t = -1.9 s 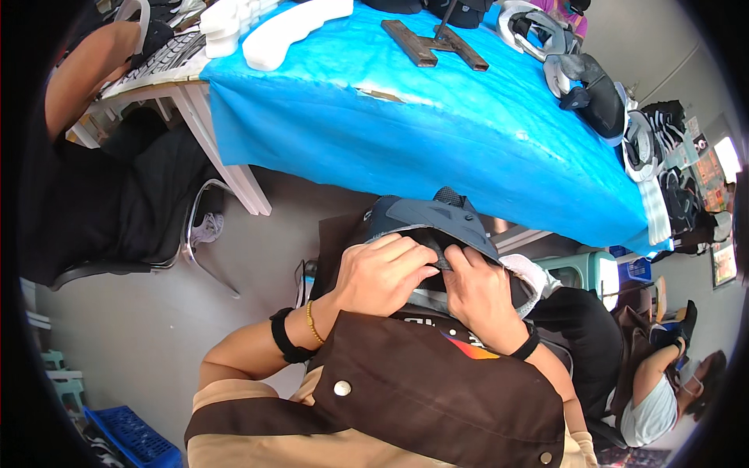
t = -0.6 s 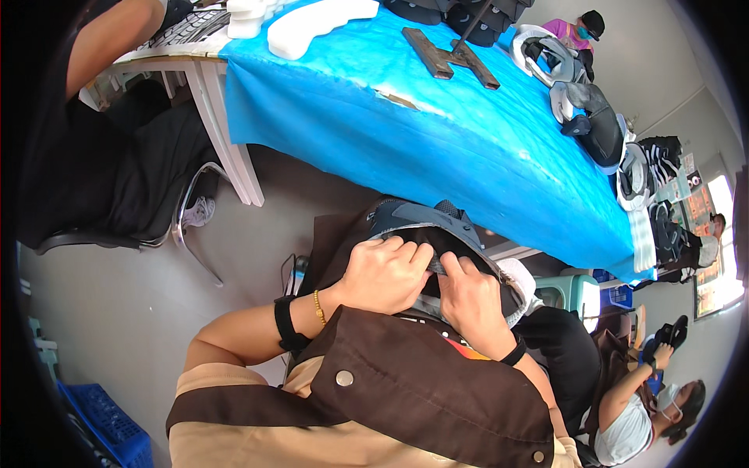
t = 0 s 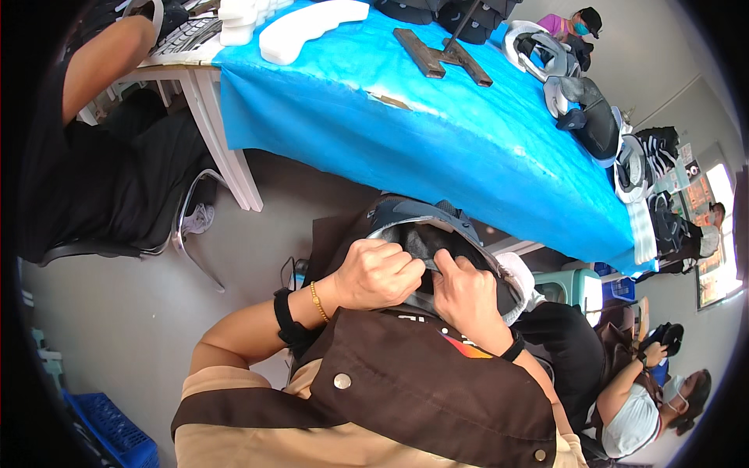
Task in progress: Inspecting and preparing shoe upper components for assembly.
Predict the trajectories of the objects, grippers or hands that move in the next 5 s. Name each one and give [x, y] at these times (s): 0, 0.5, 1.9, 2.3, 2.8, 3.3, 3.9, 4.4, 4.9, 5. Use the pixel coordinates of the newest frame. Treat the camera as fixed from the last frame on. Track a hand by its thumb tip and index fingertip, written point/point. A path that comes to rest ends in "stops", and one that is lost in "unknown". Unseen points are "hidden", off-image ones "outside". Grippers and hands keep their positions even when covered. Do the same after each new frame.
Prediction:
left hand: [412, 267]/[399, 276] [402, 256]/[391, 260] [391, 251]/[417, 230] [409, 260]/[433, 246] [413, 261]/[438, 245] [406, 254]/[414, 231] [403, 252]/[429, 237] [395, 256]/[427, 245] [394, 261]/[415, 228] [394, 260]/[410, 228]
right hand: [438, 272]/[444, 266] [443, 272]/[446, 261] [421, 267]/[424, 251] [438, 276]/[453, 263] [449, 275]/[458, 247] [453, 281]/[435, 247] [456, 283]/[437, 260] [460, 288]/[462, 293] [447, 292]/[447, 295] [450, 289]/[447, 292]

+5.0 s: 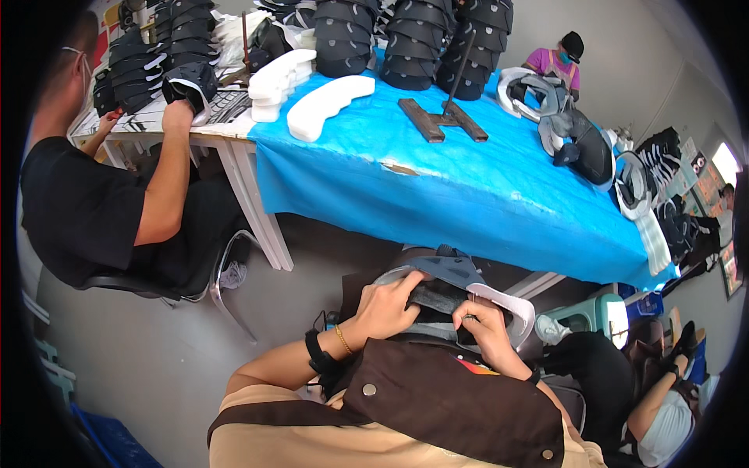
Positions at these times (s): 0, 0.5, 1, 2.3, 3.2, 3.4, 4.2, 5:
left hand: [413, 304]/[425, 275] [423, 300]/[426, 286] [414, 286]/[411, 282] [412, 284]/[401, 245] [398, 269]/[391, 255] [390, 273]/[384, 275] [398, 271]/[396, 251] [378, 257]/[375, 242]
right hand: [464, 324]/[462, 327] [466, 319]/[458, 310] [471, 321]/[465, 315] [440, 279]/[432, 299] [412, 277]/[416, 296] [435, 280]/[442, 284] [417, 274]/[435, 310] [432, 291]/[438, 295]

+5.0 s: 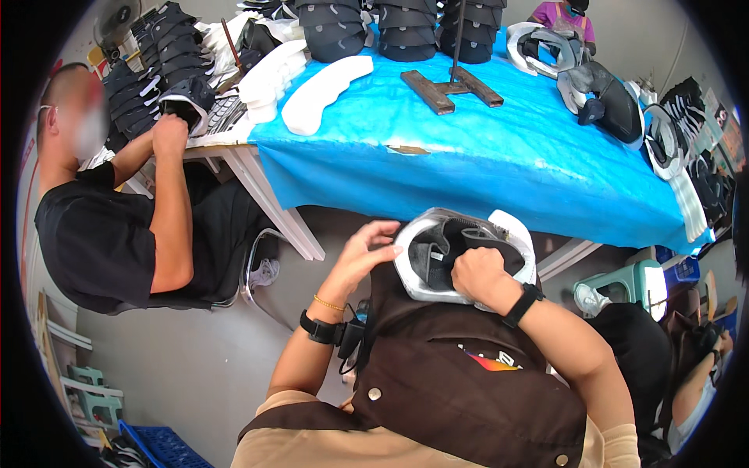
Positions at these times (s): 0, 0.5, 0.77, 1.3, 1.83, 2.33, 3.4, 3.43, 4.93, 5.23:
left hand: [398, 243]/[395, 226] [400, 254]/[398, 238] [408, 262]/[402, 242] [412, 269]/[414, 242] [472, 293]/[436, 224] [458, 250]/[459, 255] [459, 278]/[485, 272] [462, 279]/[484, 272] [471, 278]/[475, 271] [473, 282]/[480, 268]
right hand: [460, 272]/[467, 275] [421, 248]/[412, 244] [440, 247]/[431, 252] [436, 259]/[426, 253] [473, 260]/[452, 247] [534, 277]/[515, 258] [564, 288]/[524, 270] [564, 291]/[524, 272] [570, 287]/[522, 272] [547, 320]/[515, 284]

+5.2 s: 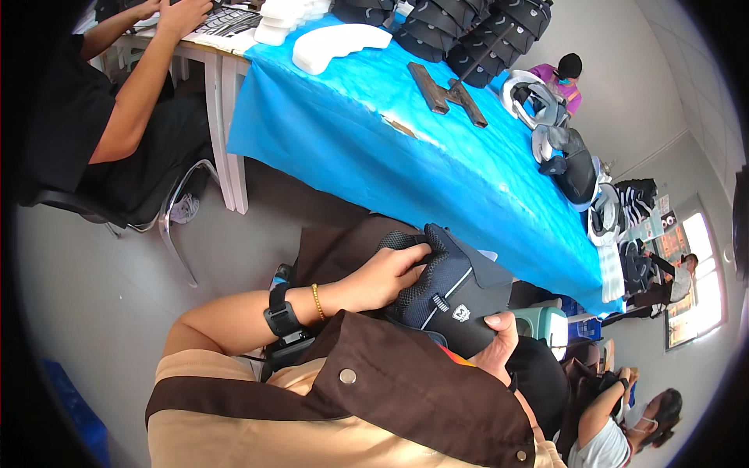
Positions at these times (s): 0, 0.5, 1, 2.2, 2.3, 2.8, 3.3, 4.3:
left hand: [424, 270]/[431, 259] [430, 297]/[448, 274] [440, 295]/[453, 284] [444, 288]/[457, 275] [447, 286]/[460, 275] [446, 274]/[455, 267] [443, 262]/[437, 243] [429, 285]/[413, 277]
right hand: [493, 317]/[464, 281] [492, 337]/[456, 291] [486, 329]/[443, 291] [488, 321]/[453, 282] [480, 312]/[451, 277] [475, 293]/[448, 266] [478, 300]/[464, 261] [463, 293]/[462, 283]

